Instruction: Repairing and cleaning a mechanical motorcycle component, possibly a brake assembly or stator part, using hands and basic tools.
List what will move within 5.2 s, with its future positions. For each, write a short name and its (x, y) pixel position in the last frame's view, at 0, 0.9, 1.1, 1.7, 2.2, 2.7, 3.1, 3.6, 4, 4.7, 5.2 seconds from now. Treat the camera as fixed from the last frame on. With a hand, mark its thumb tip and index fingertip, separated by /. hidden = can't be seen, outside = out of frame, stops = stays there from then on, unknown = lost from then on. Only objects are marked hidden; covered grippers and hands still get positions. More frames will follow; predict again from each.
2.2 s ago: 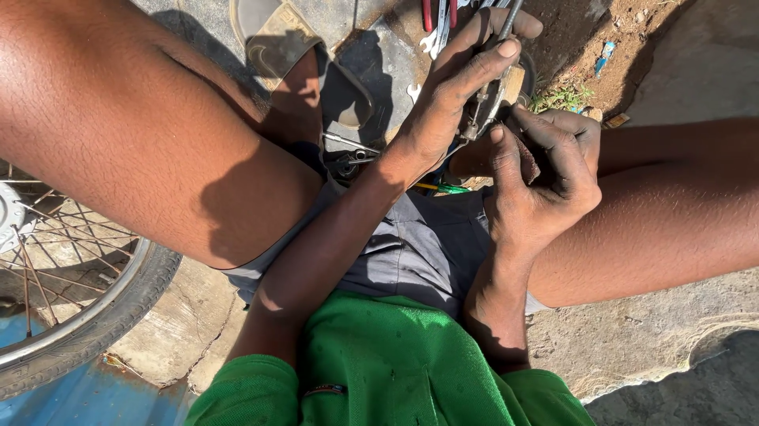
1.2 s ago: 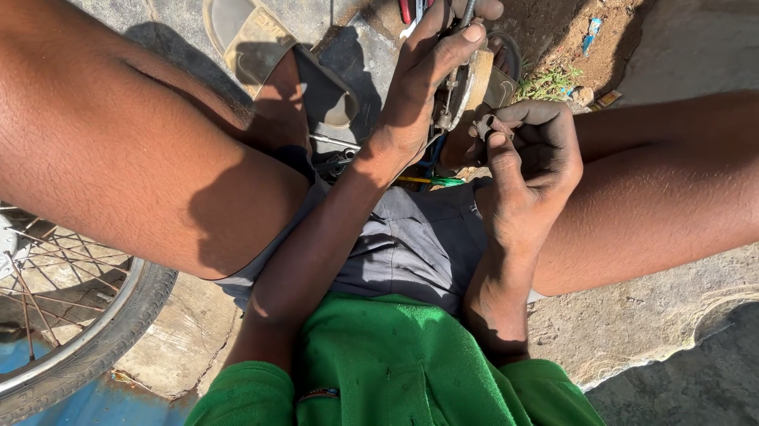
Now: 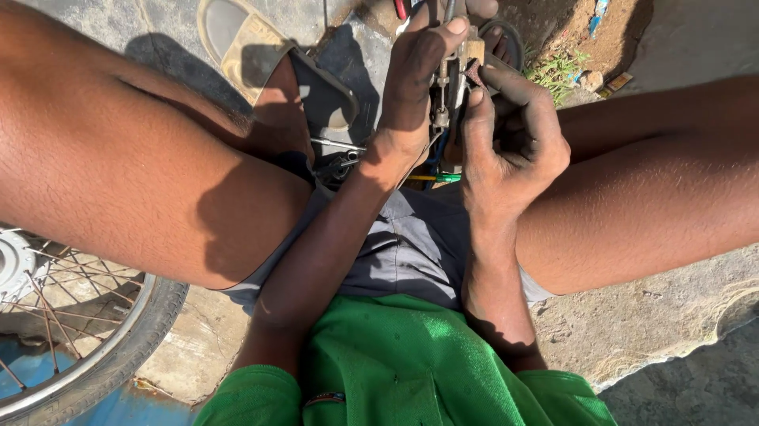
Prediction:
drum brake assembly with cable: (457, 78) (454, 88) (456, 73) (464, 73) (492, 120) (455, 94) (462, 91) (452, 107) (454, 110) (441, 109) (442, 69)
folded piece of sandpaper: (476, 75) (473, 64) (473, 62) (479, 54) (507, 112) (466, 93) (524, 45) (502, 93) (511, 94) (505, 89) (505, 87)
left hand: (451, 38)/(480, 25) (460, 45)/(462, 42) (466, 32)/(472, 36) (492, 70)/(491, 43) (469, 41)/(470, 36) (477, 43)/(485, 16) (475, 53)/(484, 21) (506, 70)/(504, 68) (513, 78)/(506, 68) (500, 77)/(495, 74) (502, 85)/(489, 75)
right hand: (481, 85)/(492, 73) (483, 46)/(498, 63) (474, 63)/(490, 80) (490, 73)/(510, 84) (513, 70)/(530, 92) (486, 43)/(498, 79) (530, 53)/(537, 69) (522, 69)/(535, 84) (533, 68)/(534, 89) (524, 66)/(529, 83) (524, 61)/(525, 72)

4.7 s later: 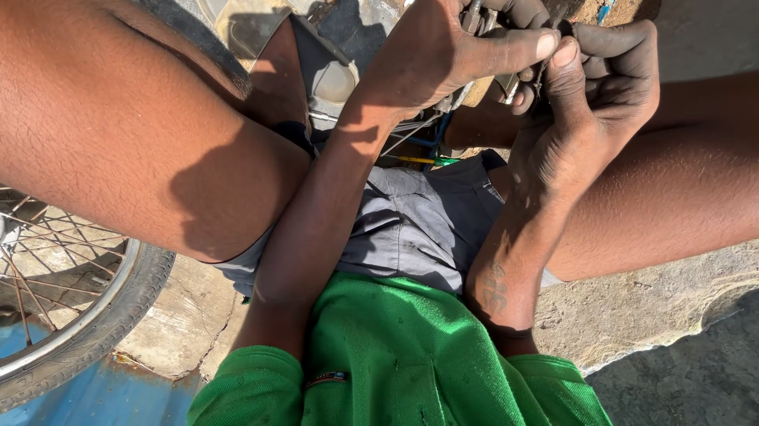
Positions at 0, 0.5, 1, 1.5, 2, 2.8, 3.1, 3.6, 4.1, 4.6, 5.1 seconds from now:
drum brake assembly with cable: (472, 88) (475, 43) (477, 46) (484, 51) (484, 54) (501, 41) (544, 132) (505, 69) (486, 90) (488, 91) (465, 95)
folded piece of sandpaper: (544, 69) (543, 67) (541, 70) (540, 71) (540, 74) (534, 73) (593, 102) (559, 67) (549, 70) (545, 67) (536, 53)
left hand: (543, 55)/(535, 51) (541, 65)/(526, 53) (543, 65)/(525, 54) (531, 69)/(506, 55) (528, 70)/(501, 46) (539, 69)/(512, 50) (592, 116)/(574, 91) (558, 69)/(551, 69) (551, 75)/(534, 77) (549, 51)/(530, 61) (527, 49)/(512, 62)
right hand: (569, 44)/(569, 65) (569, 39)/(566, 51) (549, 41)/(570, 40) (555, 48)/(566, 36) (553, 36)/(575, 30) (565, 21)/(551, 61) (619, 83)/(596, 110) (603, 29)/(579, 49) (587, 28)/(562, 45) (585, 21)/(564, 40) (556, 45)/(558, 50)

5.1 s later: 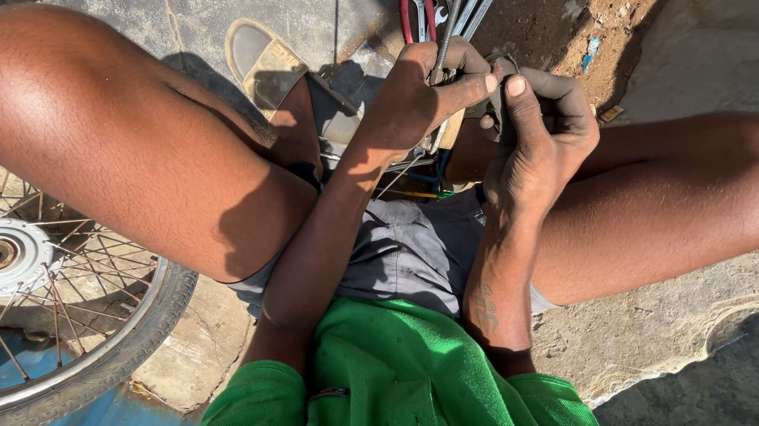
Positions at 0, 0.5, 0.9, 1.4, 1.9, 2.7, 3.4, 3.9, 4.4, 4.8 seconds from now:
drum brake assembly with cable: (446, 122) (440, 108) (431, 97) (438, 100) (454, 100) (455, 110) (455, 103) (448, 95) (441, 86) (458, 101)
folded piece of sandpaper: (502, 85) (486, 102) (451, 106) (454, 95) (476, 82) (469, 88) (468, 107) (479, 123) (448, 86) (474, 79)
left hand: (493, 83)/(484, 93) (457, 54)/(489, 55) (407, 23)/(442, 4) (427, 30)/(449, 42) (442, 50)/(437, 37) (458, 52)/(449, 40) (450, 64)/(448, 50) unknown
right hand: (518, 79)/(520, 82) (493, 101)/(501, 115) (454, 112)/(468, 125) (458, 96)/(474, 122) (476, 58)/(484, 77) (470, 87)/(484, 99) (465, 80)/(478, 91) (477, 82)/(484, 97) (453, 84)/(465, 94) (468, 85)/(478, 96)

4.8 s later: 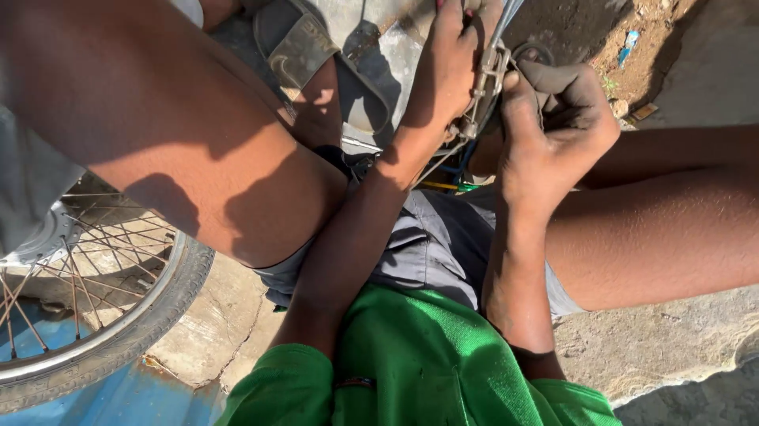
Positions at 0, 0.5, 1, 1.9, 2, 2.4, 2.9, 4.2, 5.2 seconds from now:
drum brake assembly with cable: (486, 92) (453, 71) (473, 64) (480, 67) (483, 54) (473, 80) (465, 59) (495, 66) (505, 58)
folded piece of sandpaper: (512, 71) (464, 102) (493, 65) (497, 87) (501, 80) (502, 86) (475, 93) (513, 89) (523, 88)
left hand: (486, 19)/(479, 25) outside outside/(493, 19) (485, 13)/(508, 23) (488, 29)/(509, 24) (457, 39)/(487, 48) (463, 18)/(484, 27) (481, 20)/(501, 27) (479, 14)/(502, 18)
right hand: (505, 77)/(514, 89) (472, 107)/(478, 109) (499, 80)/(504, 81) (500, 104)/(507, 102) (507, 102)/(517, 95) (496, 110)/(508, 102) (483, 99)/(490, 101) (510, 85)/(517, 93) (510, 89)/(516, 95)

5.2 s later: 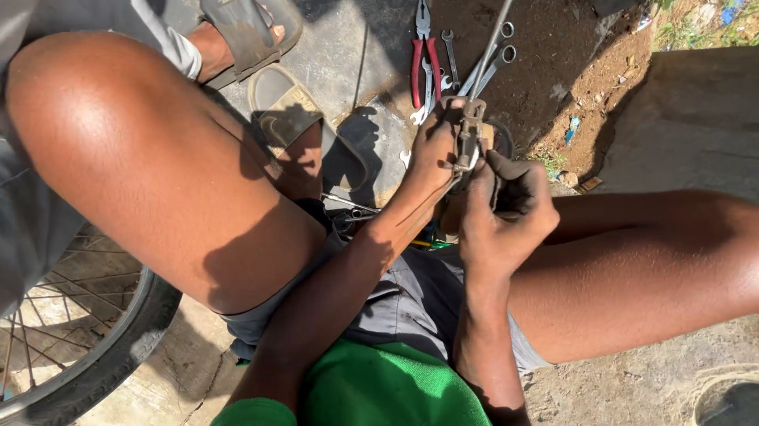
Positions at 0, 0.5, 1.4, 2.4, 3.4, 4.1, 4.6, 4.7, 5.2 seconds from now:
drum brake assembly with cable: (473, 142) (469, 148) (463, 162) (458, 167) (454, 160) (480, 204) (468, 227) (465, 228) (478, 257)
folded piece of sandpaper: (490, 172) (487, 182) (488, 151) (485, 166) (518, 164) (565, 191) (568, 219) (572, 219) (585, 231)
left hand: (451, 107)/(470, 111) (450, 105)/(461, 118) (447, 109)/(466, 123) (454, 108)/(468, 121) (450, 102)/(467, 121) (471, 137)/(489, 160) (450, 146)/(481, 179) (439, 143)/(476, 174) (458, 192)/(518, 197)
right hand: (479, 172)/(484, 176) (478, 175)/(486, 179) (487, 162)/(493, 166) (488, 164)/(494, 162) (523, 157)/(530, 162) (576, 182)/(576, 186) (582, 214)/(584, 209) (586, 215)/(588, 212) (604, 231)/(598, 235)

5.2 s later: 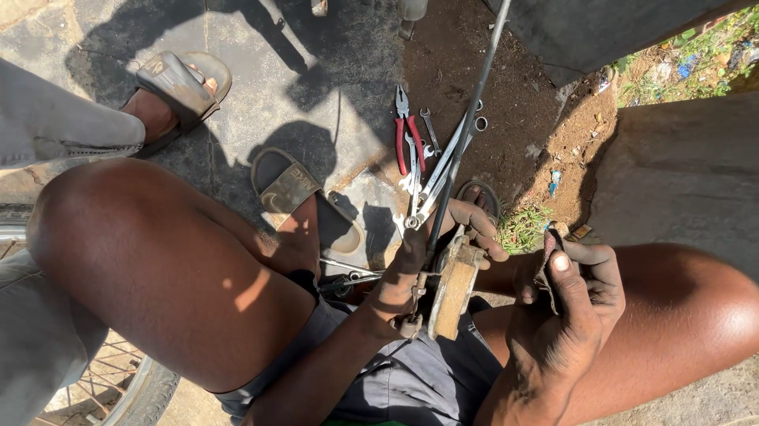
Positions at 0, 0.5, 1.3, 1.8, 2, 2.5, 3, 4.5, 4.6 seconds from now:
drum brake assembly with cable: (447, 289) (427, 266) (419, 292) (384, 255) (396, 292) (404, 299) (423, 346) (434, 254) (432, 256)
folded piece of sandpaper: (549, 257) (536, 255) (585, 271) (565, 266) (587, 269) (586, 265) (576, 254) (450, 250) (451, 242)
left hand: (415, 232)/(481, 231) (380, 225)/(480, 192) (388, 230)/(523, 216) (362, 209)/(429, 137) (380, 229)/(461, 168) (401, 220)/(483, 186) (422, 240)/(524, 221) (435, 214)/(432, 197) (435, 212)/(427, 190)
right hand: (566, 255)/(561, 259) (551, 255)/(549, 253) (601, 275)/(588, 283) (572, 267)/(585, 263) (593, 271)/(605, 265) (597, 268)/(598, 266) (587, 263)/(583, 255) (452, 256)/(461, 249) (449, 249)/(457, 247)

